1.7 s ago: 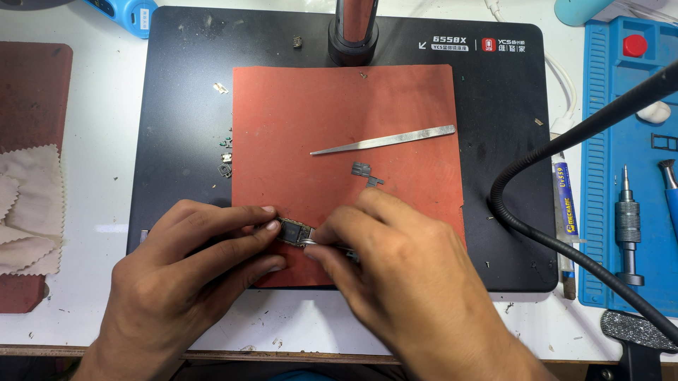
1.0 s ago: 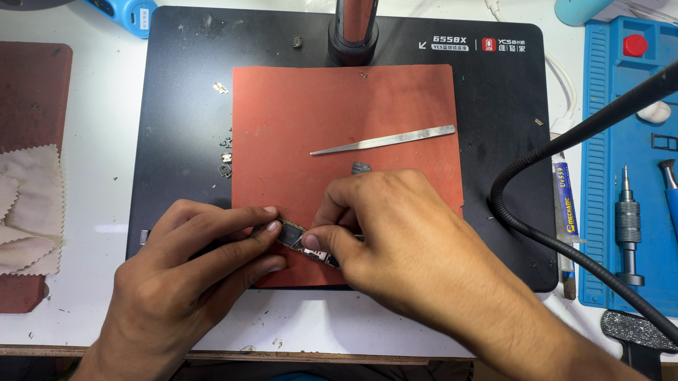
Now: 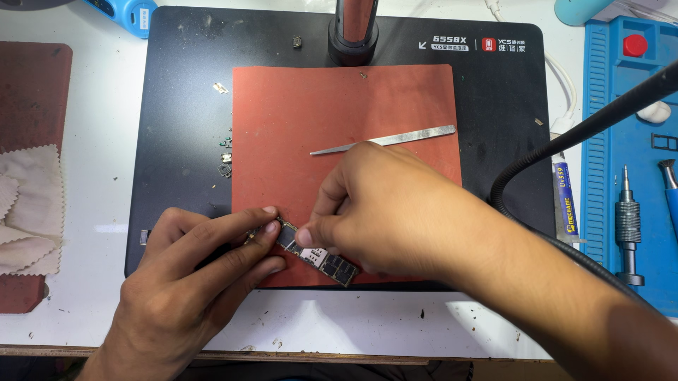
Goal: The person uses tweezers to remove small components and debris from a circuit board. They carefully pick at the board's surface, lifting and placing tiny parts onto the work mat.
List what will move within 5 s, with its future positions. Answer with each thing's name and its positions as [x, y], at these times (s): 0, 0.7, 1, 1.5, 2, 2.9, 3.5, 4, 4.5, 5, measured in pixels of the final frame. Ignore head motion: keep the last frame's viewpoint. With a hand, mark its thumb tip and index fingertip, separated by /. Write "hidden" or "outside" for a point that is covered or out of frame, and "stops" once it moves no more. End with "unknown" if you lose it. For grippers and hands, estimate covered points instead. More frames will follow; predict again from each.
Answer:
phone circuit board: [305, 249] [298, 243] [296, 242] [291, 237] [307, 250] [307, 235] [299, 235] [310, 233] [309, 240] [312, 244]
curved metal tweezers: hidden [308, 252] [324, 250] [286, 251] [339, 290] [348, 252] [319, 251] [297, 249] [295, 255] [300, 264]
left hand: [280, 266]/[278, 231] [280, 266]/[280, 229] [280, 267]/[280, 232] [278, 266]/[280, 229] [277, 269]/[283, 229] [265, 279]/[267, 244] [267, 277]/[266, 239] [268, 278]/[266, 228] [269, 285]/[275, 232] [267, 288]/[279, 232]
right hand: [311, 236]/[336, 242] [310, 268]/[320, 246] [311, 253]/[324, 257] [295, 254]/[309, 258] [351, 316]/[342, 288] [341, 272]/[324, 244] [310, 266]/[318, 252] [299, 265]/[307, 249] [316, 267]/[319, 249] [321, 285]/[320, 272]

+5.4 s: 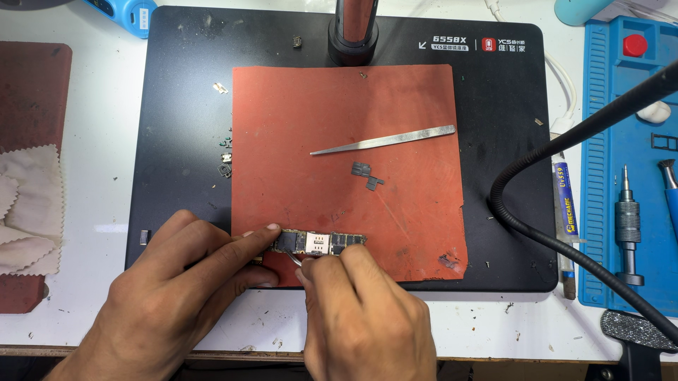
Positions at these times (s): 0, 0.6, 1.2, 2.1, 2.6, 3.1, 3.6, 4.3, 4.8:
phone circuit board: [309, 242] [307, 235] [297, 221] [282, 229] stops
curved metal tweezers: [299, 264] [318, 284] [300, 255] [290, 254] [291, 257] [283, 276] [283, 277] [297, 265] [307, 285]
left hand: [260, 287]/[276, 230] [259, 285]/[262, 229] [260, 293]/[259, 229] [257, 312]/[294, 202] [265, 312]/[293, 200] [267, 310]/[289, 198] [270, 313]/[293, 199] [277, 313]/[297, 203] [277, 310]/[298, 201]
right hand: [309, 277]/[316, 273] [298, 291]/[312, 266] [298, 270]/[307, 250] [313, 258]/[311, 239] [294, 261]/[309, 256] [287, 276]/[292, 263] [290, 281]/[289, 265] [281, 277]/[286, 261] [297, 300]/[306, 268]

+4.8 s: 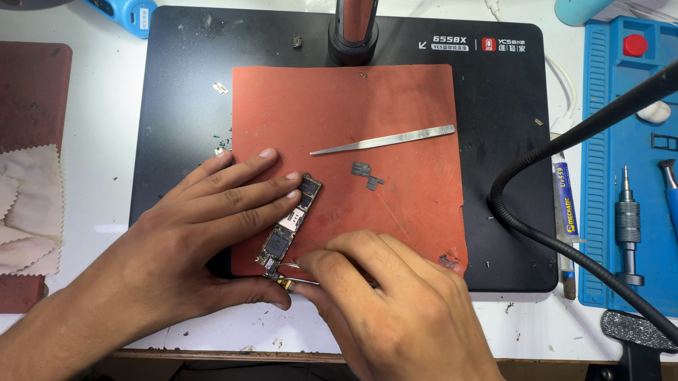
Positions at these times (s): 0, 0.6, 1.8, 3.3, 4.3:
phone circuit board: [288, 226] [291, 222] [286, 223] [273, 222] [276, 224]
curved metal tweezers: [310, 279] hidden [339, 250] hidden [272, 279]
left hand: [280, 305]/[302, 196] [275, 295]/[301, 191] [290, 303]/[290, 191] [249, 219]/[268, 205] [254, 209]/[260, 202]
right hand: [301, 295]/[309, 263] [302, 272]/[309, 249] [331, 257]/[343, 234] [305, 281]/[302, 242] [299, 274]/[293, 264]

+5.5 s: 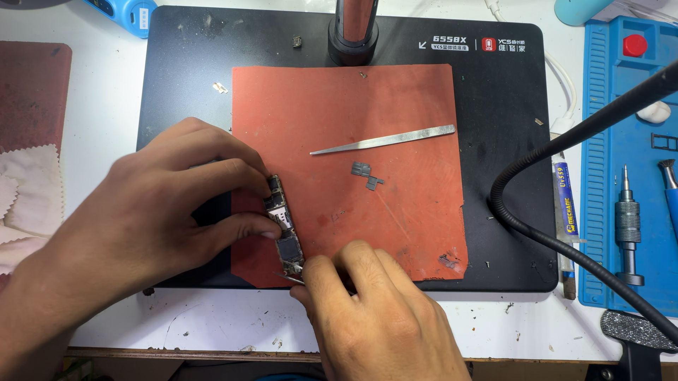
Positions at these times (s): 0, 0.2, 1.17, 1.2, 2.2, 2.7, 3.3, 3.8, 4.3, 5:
phone circuit board: [283, 228] [289, 224] [298, 234] [298, 234] [291, 223] stops
curved metal tweezers: [299, 282] [319, 267] [333, 261] [333, 261] [350, 276] [359, 240] [348, 258] [342, 254] [341, 253] [333, 250]
left hand: [269, 230]/[258, 191] [272, 233]/[276, 185] [277, 241]/[298, 215] [277, 241]/[297, 217] [280, 241]/[279, 215] [279, 243]/[285, 213] [282, 238]/[293, 209] stops
right hand: [296, 301]/[318, 280] [315, 283]/[338, 255] [330, 273]/[355, 263] [328, 270]/[354, 262] [327, 280]/[354, 265] [357, 268]/[367, 232] [359, 279]/[354, 241] [359, 273]/[351, 243] [378, 276]/[364, 257] [347, 280]/[343, 253]

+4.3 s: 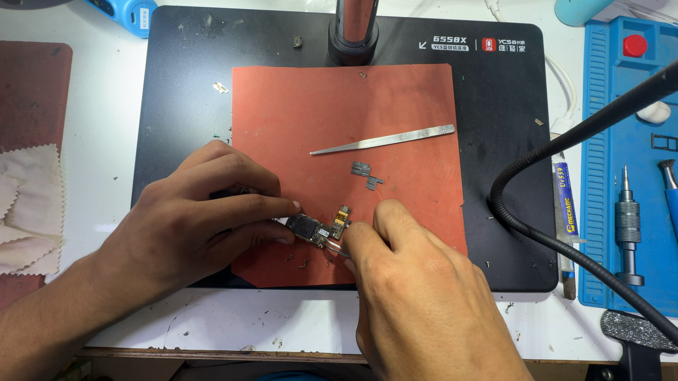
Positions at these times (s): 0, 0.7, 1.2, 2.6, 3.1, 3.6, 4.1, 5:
curved metal tweezers: [341, 252] [334, 249] [334, 250] [345, 271] [373, 251] [352, 239] [341, 236] [330, 229]
right hand: [379, 275]/[364, 256] [347, 279]/[344, 252] [340, 270]/[341, 251] [335, 251]/[345, 241] [343, 256]/[348, 220] [340, 252]/[347, 224] [337, 257]/[347, 235] [374, 255]/[355, 214]

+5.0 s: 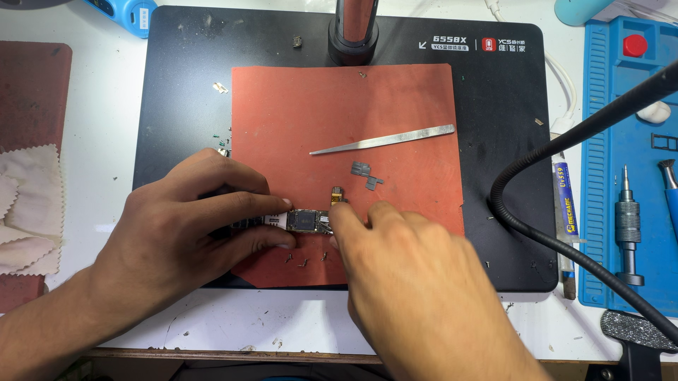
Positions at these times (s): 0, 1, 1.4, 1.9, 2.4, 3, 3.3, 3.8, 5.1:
phone circuit board: [289, 220] [294, 224] [296, 218] [296, 218] [298, 223] [298, 205] stops
curved metal tweezers: [329, 230] [328, 243] [298, 264] [298, 256] [287, 265] [335, 245] [329, 236] [311, 214] [423, 221]
left hand: [279, 245]/[283, 205] [263, 228]/[282, 207] [271, 230]/[283, 206] [273, 237]/[287, 205] [269, 236]/[288, 208] [277, 236]/[280, 194] [276, 241]/[285, 193] [269, 232]/[281, 193] [273, 241]/[280, 201]
right hand: [373, 256]/[354, 216] [350, 252]/[348, 235] [319, 277]/[319, 259] [296, 260]/[309, 256] [288, 266]/[303, 262] [317, 244]/[327, 238] [317, 244]/[339, 236] [310, 222]/[332, 226] [385, 204]/[414, 229]

